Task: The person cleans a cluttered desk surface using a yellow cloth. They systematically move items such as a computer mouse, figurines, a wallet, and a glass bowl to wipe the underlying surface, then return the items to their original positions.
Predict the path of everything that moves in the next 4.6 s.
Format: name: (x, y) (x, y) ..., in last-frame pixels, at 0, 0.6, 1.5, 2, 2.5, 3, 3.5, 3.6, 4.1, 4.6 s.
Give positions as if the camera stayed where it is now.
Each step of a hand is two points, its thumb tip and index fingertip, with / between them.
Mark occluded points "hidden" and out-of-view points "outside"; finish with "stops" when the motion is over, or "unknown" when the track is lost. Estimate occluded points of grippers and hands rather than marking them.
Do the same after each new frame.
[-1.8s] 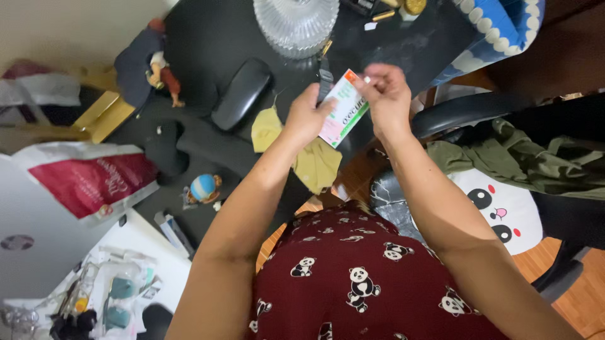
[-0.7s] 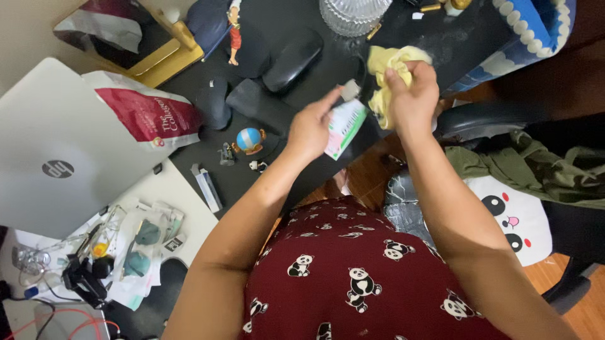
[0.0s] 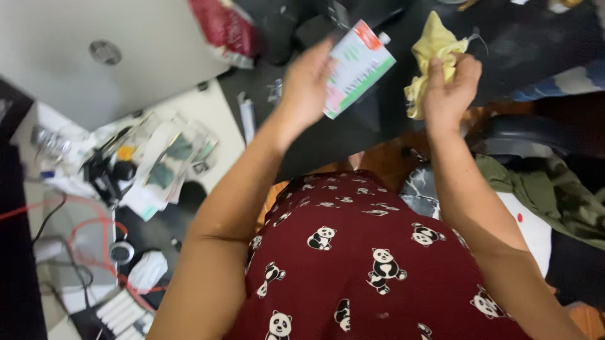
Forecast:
yellow cloth: (433, 57) (418, 68) (482, 54) (497, 58) (497, 51) (497, 51) (470, 60) (480, 56) (585, 60) outside
white and green Oxecure sachet: (356, 68) (284, 108) (293, 123) stops
watch with a dark strap: (337, 15) (283, 79) (253, 114) stops
small gold tube: (467, 5) (467, 5) (467, 5) (500, 20) (427, 39) (299, 75) (298, 87) (298, 90) (297, 101) (297, 101)
left hand: (335, 60)/(331, 36) (269, 105)/(274, 86) (466, 24)/outside (456, 71)/(475, 60) (419, 48)/(440, 12) (296, 84)/(298, 65) (297, 78)/(299, 58) (317, 67)/(322, 44) (444, 26)/(464, 1) outside
right hand: (435, 63)/(447, 61) (417, 69)/(431, 64) (480, 44)/(489, 39) (505, 23)/(512, 14) (441, 34)/(440, 30) (423, 50)/(423, 43) (435, 76)/(440, 49) (444, 72)/(446, 45) (529, 81)/(544, 53) (532, 29)/(543, 11)

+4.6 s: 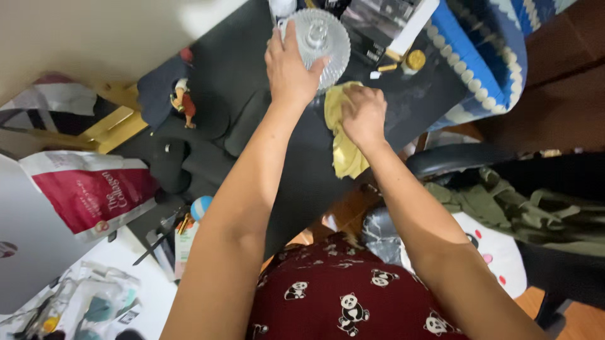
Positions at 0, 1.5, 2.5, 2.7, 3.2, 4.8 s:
yellow cloth: (344, 130) (347, 108) (288, 32) (283, 28) (268, 2) outside
ribbed glass bowl with lid: (317, 47) (309, 79) (312, 91) stops
dark blue bottle with white cap: (282, 8) (282, 8) outside outside outside hidden
left hand: (323, 61)/(288, 18) (315, 95)/(284, 52) (276, 6)/outside outside (242, 8)/outside outside
right hand: (344, 106)/(344, 92) (363, 107)/(368, 92) (309, 57)/(295, 42) (312, 55)/(296, 42) (304, 33)/(293, 22) (293, 35)/(270, 22)

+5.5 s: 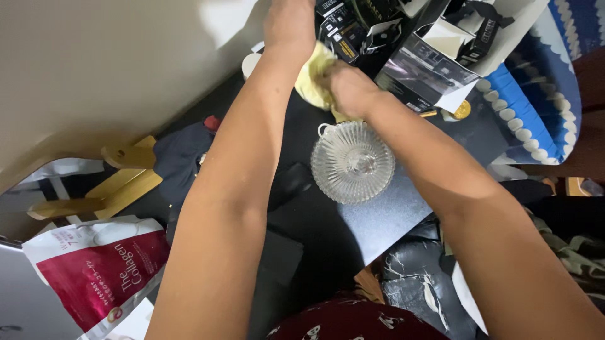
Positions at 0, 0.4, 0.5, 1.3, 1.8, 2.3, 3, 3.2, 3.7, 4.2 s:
yellow cloth: (317, 80) (340, 99) (346, 97) (350, 99) (360, 111) (418, 190) (413, 197) (413, 198) (413, 205) (400, 190)
ribbed glass bowl with lid: (353, 161) (353, 161) (353, 161) (368, 183) (354, 180) (360, 184) (352, 187) (351, 186) (351, 191) (343, 183)
light blue bottle with white cap: hidden (302, 50) (303, 52) (313, 83) stops
left hand: (306, 3)/outside (298, 26)/(301, 16) (298, 30)/(302, 20) (380, 223)/(349, 178) (370, 224)/(353, 188) (392, 231)/(358, 178) (384, 218)/(373, 193) (382, 219)/(373, 195) (382, 227)/(375, 197) (372, 219)/(365, 189)
right hand: (334, 101)/(318, 80) (358, 117)/(345, 101) (364, 112)/(350, 96) (368, 117)/(358, 96) (383, 134)/(366, 115) (425, 211)/(414, 189) (424, 214)/(421, 191) (420, 214)/(418, 190) (408, 227)/(414, 203) (379, 207)/(391, 187)

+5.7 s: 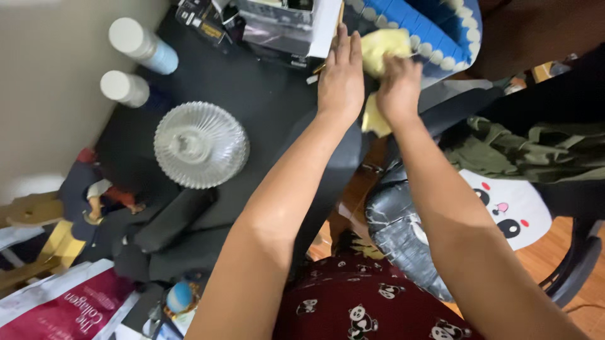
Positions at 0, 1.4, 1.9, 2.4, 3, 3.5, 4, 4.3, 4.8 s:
yellow cloth: (382, 68) (312, 104) (352, 108) (283, 111) (351, 100) (310, 224) (309, 233) (299, 164) (311, 140)
small white piece: (312, 79) hidden (294, 134) hidden hidden (243, 201) (249, 194) (260, 176) (276, 148)
left hand: (352, 69)/(354, 34) (269, 116)/(256, 83) (283, 139)/(279, 114) (282, 165)/(283, 142) (277, 185)/(266, 156) (232, 222)/(226, 203) (238, 213)/(237, 199) (260, 198)/(265, 188) (285, 73)/(203, 22)
right hand: (389, 78)/(387, 57) (320, 109)/(301, 91) (354, 106)/(342, 83) (295, 121)/(274, 105) (351, 118)/(343, 97) (321, 219)/(309, 218) (311, 234)/(309, 240) (308, 180)/(291, 171) outside

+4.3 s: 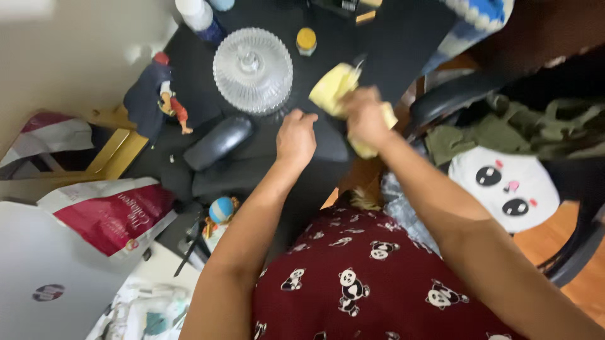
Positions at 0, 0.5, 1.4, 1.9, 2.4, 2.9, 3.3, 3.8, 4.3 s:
yellow cloth: (346, 102) (361, 79) stops
small white piece: (304, 112) (322, 90) stops
left hand: (309, 125)/(314, 116) outside outside outside outside outside outside outside outside
right hand: (355, 112)/(343, 101) outside outside outside outside outside outside outside outside

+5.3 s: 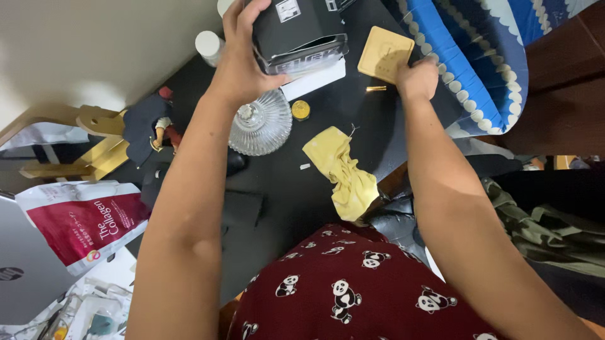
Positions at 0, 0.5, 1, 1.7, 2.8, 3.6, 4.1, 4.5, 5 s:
yellow cloth: (341, 171) (341, 171) (341, 171) (353, 166) (410, 89) (362, 46) (365, 49) (391, 78) (410, 127)
slim gold tube: (376, 89) (376, 89) (376, 89) (376, 89) (376, 89) (346, 102) hidden hidden hidden
square wooden coaster: (386, 55) (388, 53) (375, 108) (336, 115) (340, 136) stops
left hand: (289, 81)/(261, 6) (293, 94)/outside (332, 128)/(325, 107) (316, 125)/(313, 109) (354, 116)/(359, 100) (339, 117)/(340, 92) (351, 137)/(361, 113) (353, 144)/(364, 125) (346, 138)/(355, 121)
right hand: (401, 61)/(417, 65) (410, 55)/(414, 59) (401, 108)/(411, 112) (361, 164)/(363, 152) (415, 82)/(419, 66) (364, 49)/(359, 31) (369, 52)/(352, 37) (399, 69)/(388, 63) (414, 131)/(411, 116)

